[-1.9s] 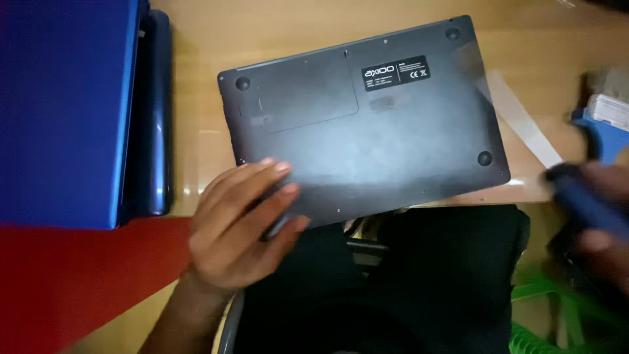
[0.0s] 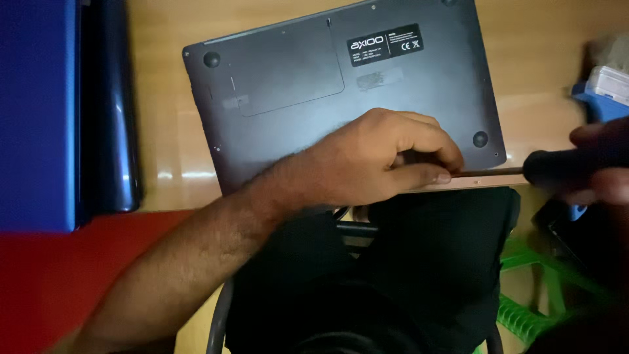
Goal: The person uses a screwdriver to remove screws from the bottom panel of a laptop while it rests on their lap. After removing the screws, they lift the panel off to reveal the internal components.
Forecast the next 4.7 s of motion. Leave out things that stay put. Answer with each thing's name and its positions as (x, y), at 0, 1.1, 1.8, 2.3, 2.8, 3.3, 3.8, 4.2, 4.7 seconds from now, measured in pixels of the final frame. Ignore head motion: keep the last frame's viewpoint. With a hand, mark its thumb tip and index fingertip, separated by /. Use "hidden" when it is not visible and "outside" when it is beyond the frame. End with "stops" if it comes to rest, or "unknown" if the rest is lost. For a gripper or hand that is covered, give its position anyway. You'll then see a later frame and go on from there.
dark blue-handled screwdriver: (545, 169) hidden (515, 167) (513, 159) (516, 155) (519, 139) (548, 153) (531, 155) (538, 156)
gray Axioo laptop: (344, 103) (342, 107) (348, 108) (350, 111) stops
left hand: (445, 179)/(462, 178) (487, 196)/(514, 174) (478, 202)/(469, 180) (481, 208)/(475, 179) (484, 206)/(471, 177) (485, 207)/(472, 173) (483, 204)/(490, 178) (479, 203)/(483, 180) (481, 208)/(475, 181)

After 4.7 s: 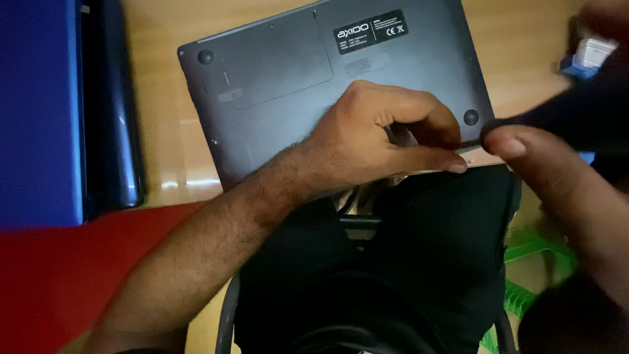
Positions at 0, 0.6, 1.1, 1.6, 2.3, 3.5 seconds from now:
dark blue-handled screwdriver: (516, 126) (513, 126) (518, 129) (531, 146) (569, 144) (561, 155)
left hand: (460, 177)/(454, 153) (455, 161)/(478, 139) (461, 169)/(456, 153) (457, 165)/(471, 156) (445, 114)/(447, 112) (404, 170)/(411, 159)
right hand: (511, 160)/(488, 148) (503, 158)/(501, 119) (498, 153)/(527, 152) (530, 164)/(584, 112) (594, 166)/(600, 137) (580, 177)/(580, 157)

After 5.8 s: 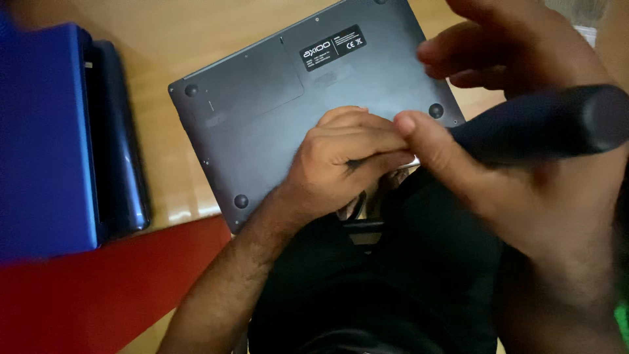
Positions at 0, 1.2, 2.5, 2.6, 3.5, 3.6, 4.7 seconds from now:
dark blue-handled screwdriver: hidden (483, 120) (555, 151) (547, 155) (552, 169) (549, 171) (583, 169)
left hand: (403, 160)/(410, 154) (413, 160)/(411, 135) (379, 169)/(386, 158) (377, 170)/(382, 165) (365, 154)/(375, 163) (362, 157)/(374, 164) (418, 178)/(421, 178)

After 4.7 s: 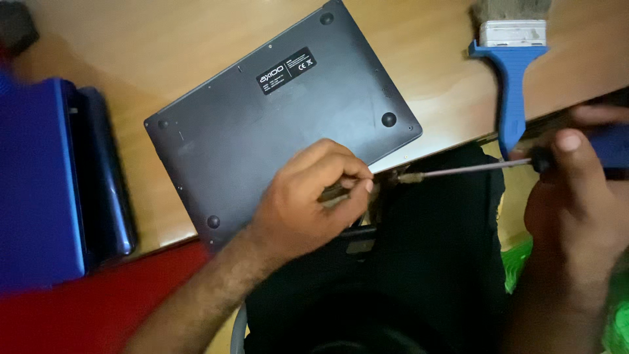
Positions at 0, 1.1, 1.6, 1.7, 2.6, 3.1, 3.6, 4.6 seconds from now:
dark blue-handled screwdriver: (541, 160) (533, 206) (557, 205) (592, 190) (615, 206) (589, 237) (572, 257) (394, 204)
left hand: (364, 186)/(366, 185) (384, 211)/(395, 211) (382, 204)/(396, 194) (381, 186)/(391, 176) (384, 187)/(395, 183) (378, 223)/(393, 217) (382, 278)/(395, 265) (240, 211)/(242, 206)
right hand: (566, 142)/(579, 119) (565, 219)/(603, 173) (596, 219)/(614, 190) (618, 186)/(615, 189) outside outside/(624, 238) (621, 283)/(610, 263) (383, 204)/(410, 169)

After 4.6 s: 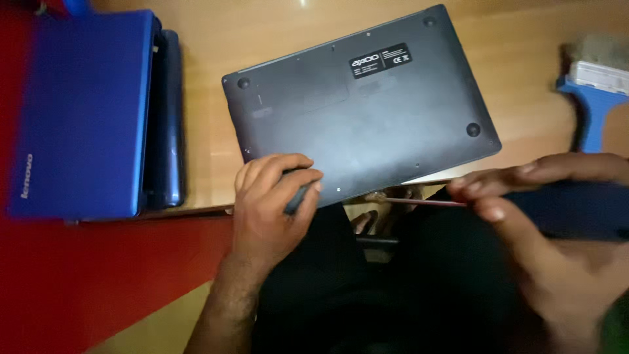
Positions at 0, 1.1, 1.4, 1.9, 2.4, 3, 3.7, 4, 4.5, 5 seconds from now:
dark blue-handled screwdriver: (501, 206) (462, 195) (456, 209) (421, 235) (438, 212) (400, 209) (368, 192) (381, 182) (357, 162) (361, 191)
gray Axioo laptop: (362, 115) (359, 112) (359, 113) (358, 115) (359, 116) (355, 116) (348, 113) stops
left hand: (316, 185)/(320, 180) (312, 189)/(314, 188) (312, 189)/(314, 189) (314, 192)/(317, 191) (314, 191)/(316, 190) (314, 194)/(316, 189) (347, 195)/(343, 191) (348, 206)/(358, 180) (354, 199)/(347, 180) (351, 193)/(342, 186)
right hand: (486, 204)/(532, 174) (461, 201)/(450, 196) (468, 213)/(447, 219) (417, 257)/(384, 250) (441, 230)/(416, 201) (379, 232)/(359, 209) (320, 228)/(337, 126) (358, 202)/(310, 84) (304, 195)/(307, 52) (300, 241)/(285, 125)

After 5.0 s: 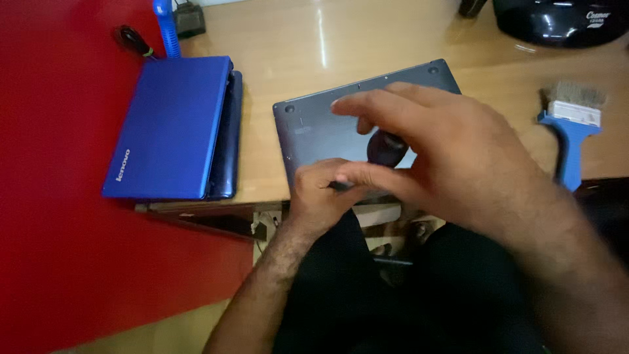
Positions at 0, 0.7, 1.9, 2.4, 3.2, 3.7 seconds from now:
dark blue-handled screwdriver: (384, 151) (347, 148) (399, 147) (397, 143) (392, 136) (377, 132)
left hand: (372, 185)/(366, 180) (361, 181)/(337, 193) (379, 188)/(370, 172) (374, 185)/(372, 178) (370, 183)/(372, 174) (375, 189)/(370, 162)
right hand: (344, 185)/(340, 111) (343, 186)/(341, 108) (353, 167)/(373, 84) (353, 173)/(385, 62) (353, 162)/(369, 92) (354, 164)/(386, 74)

